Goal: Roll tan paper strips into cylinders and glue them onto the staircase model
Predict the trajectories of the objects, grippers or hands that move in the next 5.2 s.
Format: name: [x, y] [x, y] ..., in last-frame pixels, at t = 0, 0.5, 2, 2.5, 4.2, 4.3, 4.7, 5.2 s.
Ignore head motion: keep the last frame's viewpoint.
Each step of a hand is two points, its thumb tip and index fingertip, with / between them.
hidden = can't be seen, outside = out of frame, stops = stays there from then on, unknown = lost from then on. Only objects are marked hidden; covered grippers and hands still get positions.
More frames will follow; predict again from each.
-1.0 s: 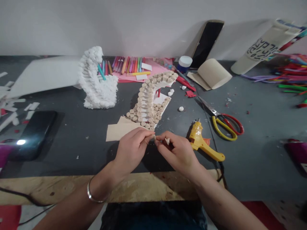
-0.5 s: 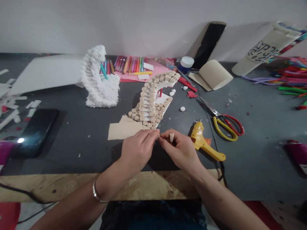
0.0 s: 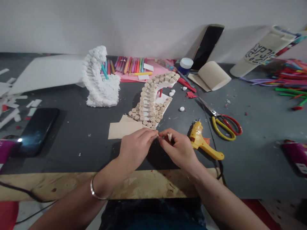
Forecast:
rolled tan paper strip: [158, 135] [159, 135] [157, 135] [159, 134] [154, 128] [155, 131] [155, 136] [158, 141]
right hand: [161, 138]/[158, 139] [162, 138]/[158, 138] [159, 139]/[157, 140] [161, 137]/[159, 140] [158, 131]/[154, 131] [158, 135]/[153, 136] [158, 137]/[157, 139] [155, 141]/[159, 146]

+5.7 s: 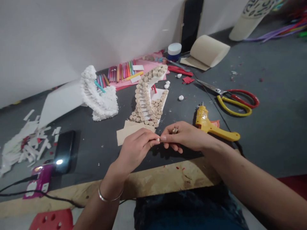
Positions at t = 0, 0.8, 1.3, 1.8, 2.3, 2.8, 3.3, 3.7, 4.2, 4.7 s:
right hand: [159, 140]/[164, 145] [164, 141]/[165, 146] [159, 146]/[161, 147] [162, 146]/[162, 149] [159, 144]/[160, 144] [156, 139]/[162, 145] [158, 142]/[162, 146] [157, 144]/[160, 147] [160, 146]/[163, 147] [156, 143]/[159, 144]

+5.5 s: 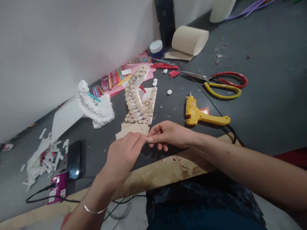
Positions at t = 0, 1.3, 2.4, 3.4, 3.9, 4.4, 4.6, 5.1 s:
rolled tan paper strip: [147, 138] [140, 131] [124, 130] [127, 129] [126, 129] [124, 130] [127, 130] [140, 136]
yellow hot glue gun: [197, 114] [197, 114] [196, 110] [152, 137] [153, 136] [162, 116] [175, 117] [173, 118]
left hand: [142, 141]/[144, 140] [141, 132]/[143, 128] [121, 132]/[126, 126] [127, 131]/[130, 124] [125, 130]/[129, 124] [124, 130]/[128, 125] [126, 133]/[131, 125] [140, 139]/[143, 130]
right hand: [144, 142]/[148, 143] [173, 116]/[173, 105] [195, 119]/[195, 112] [149, 145]/[152, 147] [151, 143]/[154, 145] [160, 127]/[169, 122] [175, 126]/[179, 115] [151, 126]/[150, 128]

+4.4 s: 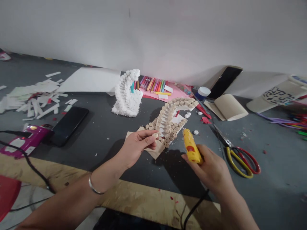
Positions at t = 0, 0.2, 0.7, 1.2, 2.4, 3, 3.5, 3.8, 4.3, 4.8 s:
rolled tan paper strip: [155, 135] [159, 139] [168, 152] [168, 153] [167, 152] [164, 149] [164, 148] [164, 148] [165, 148] [158, 141]
yellow hot glue gun: [191, 148] [196, 155] stops
left hand: [158, 137]/[159, 133] [161, 141]/[163, 136] [171, 156]/[172, 149] [170, 156]/[173, 150] [168, 155]/[171, 150] [166, 152]/[167, 148] [166, 151]/[167, 147] [165, 151]/[166, 147] [165, 150]/[166, 147] [161, 142]/[159, 140]
right hand: [184, 156]/[193, 158] [192, 163]/[199, 156] [185, 152]/[179, 152] [181, 154]/[175, 155] [179, 160]/[170, 158] [177, 158]/[167, 156] [175, 157]/[166, 155] [175, 157]/[166, 154] [177, 156]/[167, 154] [190, 153]/[179, 149]

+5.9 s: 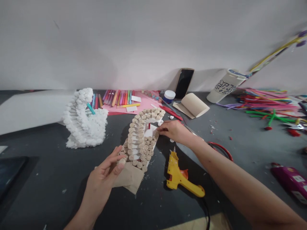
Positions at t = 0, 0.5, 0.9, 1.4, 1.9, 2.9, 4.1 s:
rolled tan paper strip: [122, 161] [119, 158] [113, 160] [114, 175] [116, 168] [122, 175] [121, 176]
yellow hot glue gun: [178, 177] [178, 177] [177, 175] [180, 179] [172, 202] [152, 218] [155, 219]
left hand: [125, 161]/[125, 158] [121, 160]/[121, 155] [114, 165]/[113, 156] [114, 182]/[114, 175] [114, 168]/[120, 170] [122, 171]/[125, 176] [121, 173]/[122, 179]
right hand: [160, 132]/[156, 133] [170, 133]/[163, 126] [182, 178]/[179, 163] [187, 185]/[184, 174] [159, 205]/[161, 202] [143, 217]/[155, 223] [145, 220]/[155, 224]

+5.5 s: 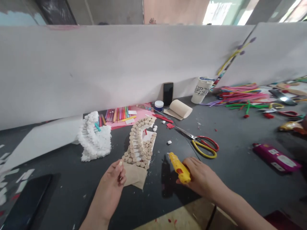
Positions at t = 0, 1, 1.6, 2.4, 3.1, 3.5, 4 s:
rolled tan paper strip: [121, 164] [176, 164] [179, 168] [181, 169] [157, 127] [156, 131] [155, 131]
yellow hot glue gun: [179, 168] [186, 173] stops
left hand: [121, 164]/[121, 163] [180, 166]/[176, 168] [181, 168]/[182, 171] [181, 168]/[183, 168] [129, 169]/[126, 164] [130, 169]/[129, 165] [130, 169]/[128, 161]
right hand: [180, 174]/[186, 172] [185, 161]/[173, 160] [187, 171]/[175, 168] [187, 175]/[180, 171] [159, 129]/[159, 128] [158, 132]/[158, 130] [158, 133]/[156, 132]

